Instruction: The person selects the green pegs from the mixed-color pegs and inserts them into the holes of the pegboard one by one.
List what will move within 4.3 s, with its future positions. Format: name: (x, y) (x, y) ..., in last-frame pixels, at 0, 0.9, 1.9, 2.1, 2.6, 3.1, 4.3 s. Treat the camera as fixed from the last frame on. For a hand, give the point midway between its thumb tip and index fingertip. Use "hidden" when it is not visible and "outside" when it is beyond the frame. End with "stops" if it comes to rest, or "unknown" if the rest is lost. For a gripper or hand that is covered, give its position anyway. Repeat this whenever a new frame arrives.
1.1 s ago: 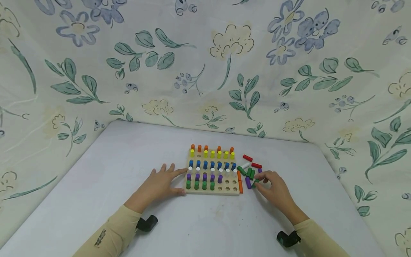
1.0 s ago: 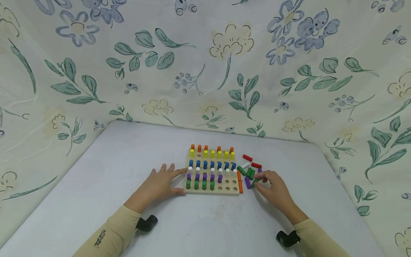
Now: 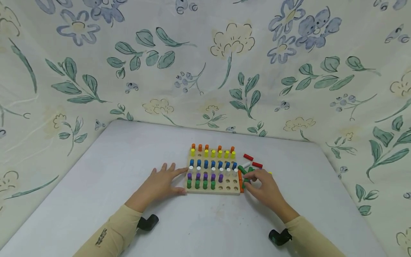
green peg: (244, 185) (235, 185) (227, 184) (226, 185) (222, 185) stops
right hand: (233, 180) (223, 181) (215, 181) (213, 182) (212, 182) (211, 182) (217, 182)

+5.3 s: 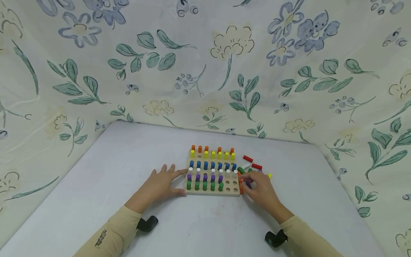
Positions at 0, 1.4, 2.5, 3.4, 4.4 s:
right hand: (230, 180) (239, 177) (241, 172) (243, 172) (244, 174)

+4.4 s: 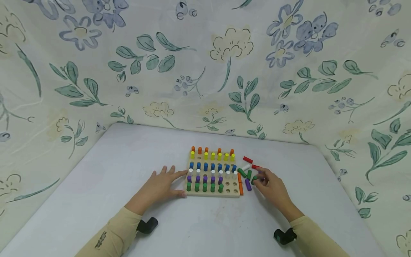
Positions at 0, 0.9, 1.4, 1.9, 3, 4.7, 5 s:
green peg: (254, 179) (254, 179) (253, 179) (251, 179) (246, 181) (229, 188) (229, 188)
right hand: (244, 175) (242, 177) (242, 178) (241, 177) (233, 180) (219, 184) (218, 185)

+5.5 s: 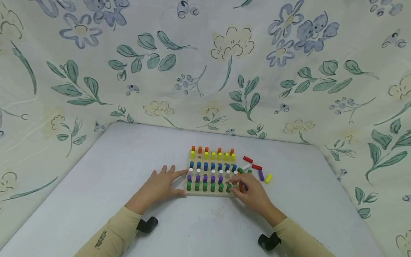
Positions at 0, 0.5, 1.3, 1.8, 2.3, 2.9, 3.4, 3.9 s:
right hand: (219, 185) (222, 183) (229, 181) (232, 179) (235, 177) (237, 173) stops

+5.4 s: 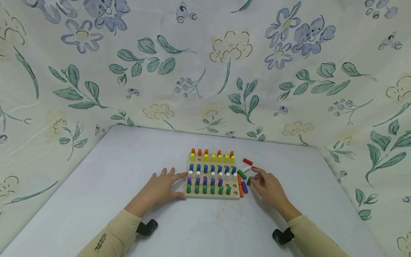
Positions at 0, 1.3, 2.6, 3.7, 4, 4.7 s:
green peg: (249, 181) (249, 181) (244, 184) (236, 190) stops
right hand: (240, 174) (238, 179) (231, 182) (226, 188) (229, 183) (234, 178)

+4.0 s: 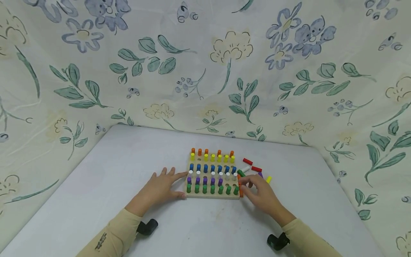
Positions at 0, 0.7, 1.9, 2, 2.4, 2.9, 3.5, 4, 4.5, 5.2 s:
green peg: (241, 173) (241, 173) (241, 173) (241, 173) (241, 174) (241, 173) (241, 174) (243, 175) (248, 177) (249, 177)
right hand: (229, 183) (234, 178) (234, 175) (234, 175) (233, 175) (232, 175) (233, 176) (236, 175) (240, 173) (238, 176)

